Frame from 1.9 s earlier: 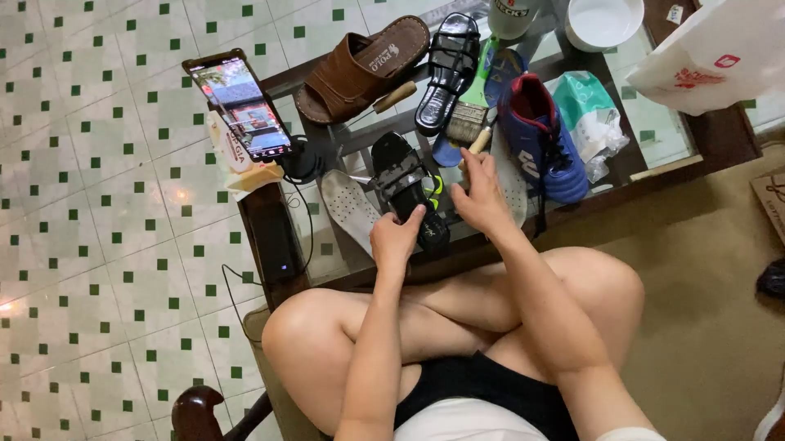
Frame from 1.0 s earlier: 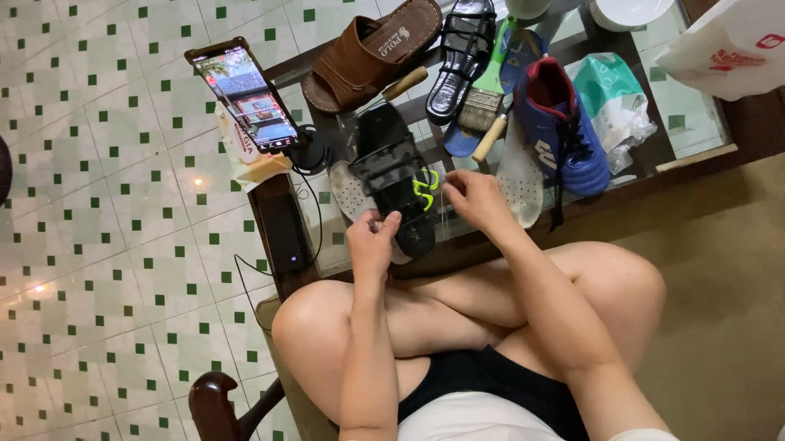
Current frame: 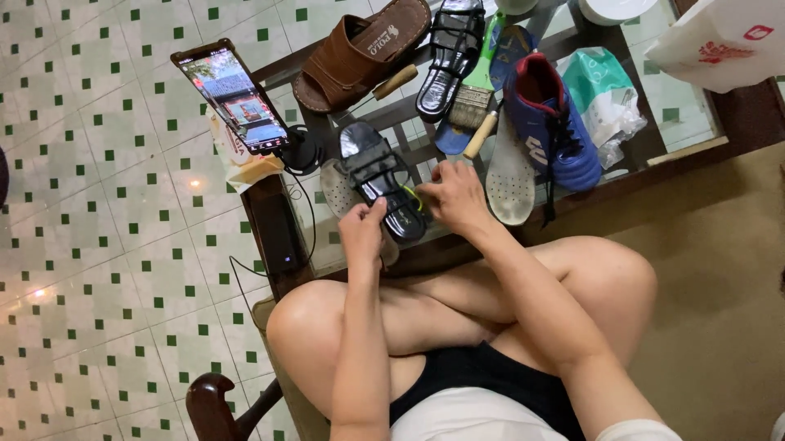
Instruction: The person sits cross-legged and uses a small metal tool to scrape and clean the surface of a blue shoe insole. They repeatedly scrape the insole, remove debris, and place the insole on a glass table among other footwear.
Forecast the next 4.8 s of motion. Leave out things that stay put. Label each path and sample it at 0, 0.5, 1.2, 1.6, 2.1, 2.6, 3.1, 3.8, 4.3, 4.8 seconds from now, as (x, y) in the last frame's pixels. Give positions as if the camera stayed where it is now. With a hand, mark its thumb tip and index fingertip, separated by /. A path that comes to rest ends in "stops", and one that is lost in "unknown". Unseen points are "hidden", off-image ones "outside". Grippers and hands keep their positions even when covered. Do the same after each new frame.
blue insole with yellow patches: (450, 138) (450, 138) (451, 143) (455, 130) (448, 174) (439, 205) (443, 219) (445, 234) (441, 230) (449, 243)
left hand: (380, 199)/(377, 217) (368, 198)/(351, 198) (464, 157)/(445, 149) (455, 172)/(443, 168) (436, 240)/(430, 238) (430, 196)/(425, 188) (434, 214)/(431, 196) (439, 226)/(438, 197) (438, 229)/(442, 190) (441, 234)/(443, 194)
right hand: (425, 193)/(423, 192) (447, 180)/(434, 181) (490, 165)/(474, 159) (489, 147)/(492, 125) (459, 167)/(466, 142) (449, 168)/(445, 163) (456, 161)/(456, 154) (438, 174)/(437, 162) (446, 176)/(447, 174) (480, 146)/(488, 114)

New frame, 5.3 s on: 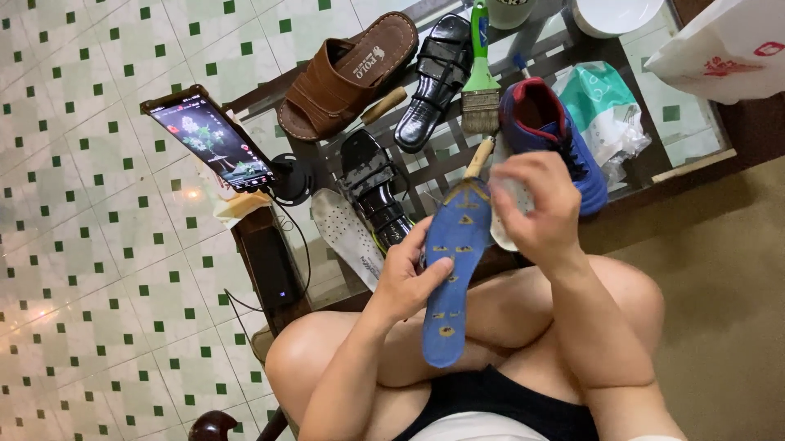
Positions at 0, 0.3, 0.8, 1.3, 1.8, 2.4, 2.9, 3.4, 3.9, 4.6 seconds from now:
blue insole with yellow patches: (454, 269) (390, 214) (383, 216) (414, 246) (399, 249) (397, 249) (401, 250) (406, 257) (407, 263) (403, 264)
metal tweezers: (460, 219) (460, 219) (456, 204) (525, 216) (470, 229) (466, 232) (465, 235) (475, 212) (509, 159) (457, 232)
left hand: (448, 264)/(448, 221) (385, 220)/(373, 200) (373, 212)/(368, 199) (399, 244)/(405, 216) (388, 247)/(398, 215) (385, 247)/(399, 216) (390, 250)/(400, 214) (392, 252)/(404, 216) (392, 253)/(403, 220) (390, 253)/(399, 222)
right hand: (489, 182)/(491, 171) (504, 189)/(493, 182) (458, 217)/(473, 219) (463, 212)/(456, 202) (431, 224)/(431, 212) (430, 229)/(428, 219) (432, 232)/(429, 223) (448, 210)/(451, 203) (499, 174)/(502, 172) (420, 223)/(421, 215)

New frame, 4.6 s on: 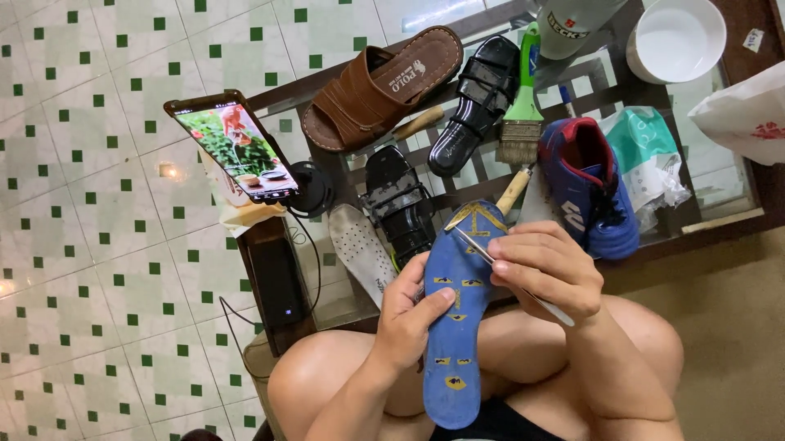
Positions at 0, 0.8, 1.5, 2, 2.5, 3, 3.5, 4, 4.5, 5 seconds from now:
blue insole with yellow patches: (459, 309) (480, 297) (473, 282) (461, 274) (397, 250) (395, 246) (396, 244) (411, 257) (411, 246) (449, 247)
metal tweezers: (510, 273) (518, 251) (494, 246) (522, 250) (520, 188) (492, 198) (494, 190) (517, 185) (504, 210) (486, 215)
thin yellow strip: (459, 219) (474, 216) (462, 223) (474, 221) (474, 201) (475, 187) (467, 190) (475, 180) (473, 195) (466, 202)
left hand: (445, 296)/(454, 261) (476, 304)/(474, 280) (447, 249)/(446, 294) (426, 243)/(432, 292) (344, 231)/(372, 272) (347, 226)/(370, 262) (351, 224)/(372, 266) (366, 224)/(390, 257) (373, 221)/(388, 254) (418, 190)/(447, 208)
right hand: (489, 272)/(495, 266) (509, 246)/(512, 250) (504, 262)/(500, 271) (519, 248)/(522, 254) (505, 180)/(506, 180) (486, 200)/(483, 201) (507, 191)/(492, 186) (532, 184)/(517, 181) (513, 218)/(510, 209) (516, 232)/(500, 225)

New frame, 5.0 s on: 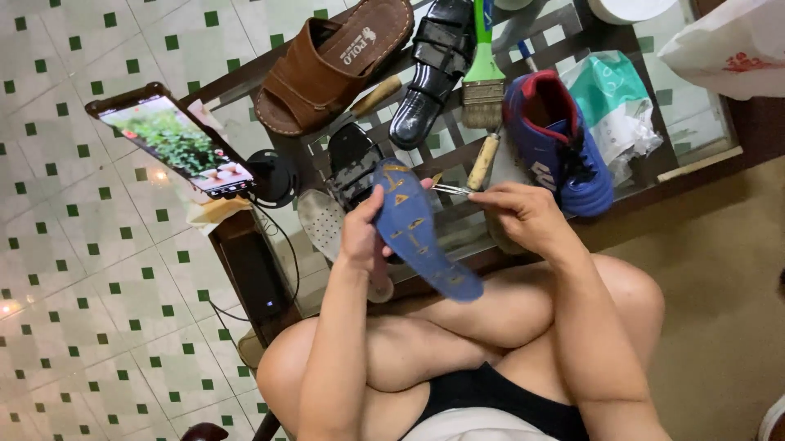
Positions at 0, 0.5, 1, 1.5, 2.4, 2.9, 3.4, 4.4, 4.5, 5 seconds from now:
blue insole with yellow patches: (416, 230) (402, 238) (444, 273) (472, 254) (479, 253) (448, 283) (442, 293) (428, 279) (428, 278) (425, 265)
metal tweezers: (459, 191) (464, 197) (463, 206) (462, 211) (490, 204) (499, 208) (465, 244) (478, 238) (471, 237) (462, 239)
thin yellow strip: (435, 180) (437, 184) (441, 200) (443, 203) (447, 204) (443, 211) stops
left hand: (376, 174)/(411, 189) (363, 187)/(389, 216) (433, 254)/(443, 230) (461, 248)/(454, 263) (469, 248)/(460, 256) (427, 238)/(437, 274) (420, 259)/(438, 273) (402, 253)/(422, 262) (399, 252)/(419, 262) (394, 241)/(410, 279)
right hand: (491, 206)/(473, 200) (492, 210)/(483, 203) (486, 209)/(487, 214) (484, 209)/(487, 215) (519, 204)/(520, 208) (522, 216)/(512, 213) (498, 249)/(491, 234) (513, 243)/(505, 229) (503, 242)/(497, 228) (490, 253)/(475, 243)

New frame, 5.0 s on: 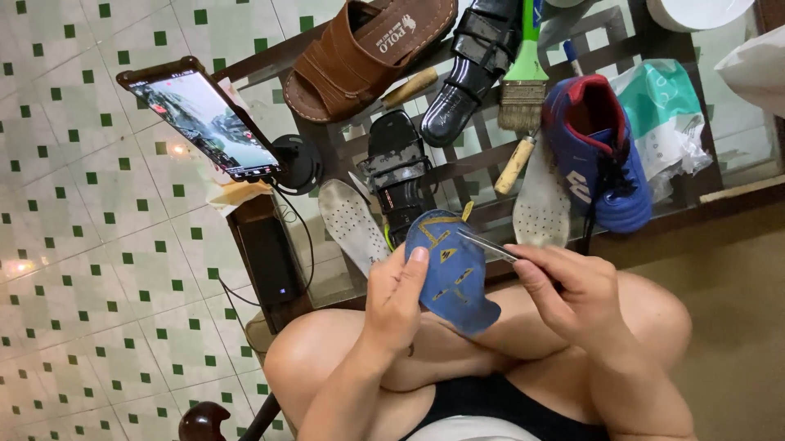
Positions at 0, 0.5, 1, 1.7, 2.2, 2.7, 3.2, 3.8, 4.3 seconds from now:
blue insole with yellow patches: (450, 271) (453, 268) (454, 268) (437, 262) (364, 244) (365, 244) (371, 246) (466, 286) (502, 265)
metal tweezers: (489, 246) (486, 242) (483, 244) (490, 265) (488, 211) (492, 204) (498, 203) (490, 206) (494, 209)
thin yellow strip: (443, 220) (445, 223) (442, 224) (441, 261) (457, 214) (465, 207) (471, 209) (474, 214) (479, 210)
left hand: (419, 243)/(433, 284) (427, 248)/(437, 294) (428, 246)/(437, 292) (408, 233)/(417, 275) (314, 222)/(336, 249) (322, 223)/(345, 249) (330, 222)/(352, 246) (455, 266)/(459, 269) (488, 259)/(473, 262)
right hand: (518, 263)/(503, 252) (517, 253)/(494, 248) (508, 257)/(493, 253) (521, 279)/(507, 270) (513, 215)/(507, 222) (517, 214)/(515, 210) (526, 215)/(518, 209) (525, 222)/(510, 212) (527, 226)/(505, 209)

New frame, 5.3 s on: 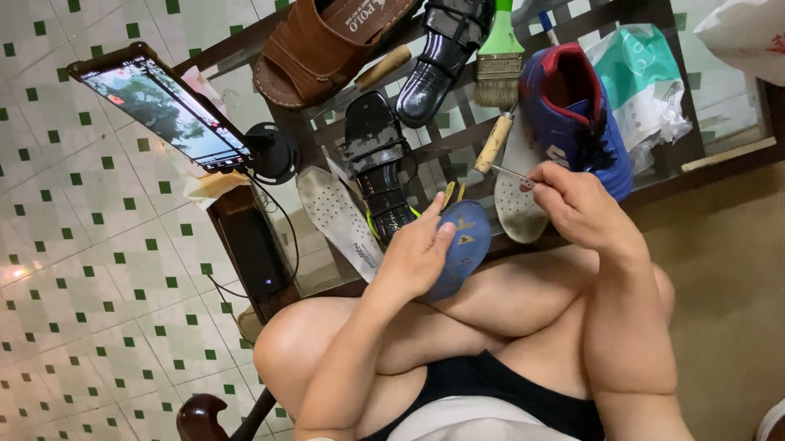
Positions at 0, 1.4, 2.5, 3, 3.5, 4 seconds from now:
blue insole with yellow patches: (461, 247) (437, 268) (433, 269) (434, 263) (437, 247) (440, 248)
metal tweezers: (514, 174) (472, 246) (467, 236) (469, 248) (481, 227) (482, 227)
left hand: (446, 227)/(448, 230) (425, 236)/(422, 270) (421, 231)/(418, 268) (421, 230)/(416, 266) (417, 228)/(428, 241) (421, 223)/(426, 261)
right hand: (537, 188)/(529, 192) (499, 236)/(493, 244) (492, 232)/(483, 224) (505, 226)/(489, 239) (518, 234)/(504, 220) (510, 238)/(498, 225)

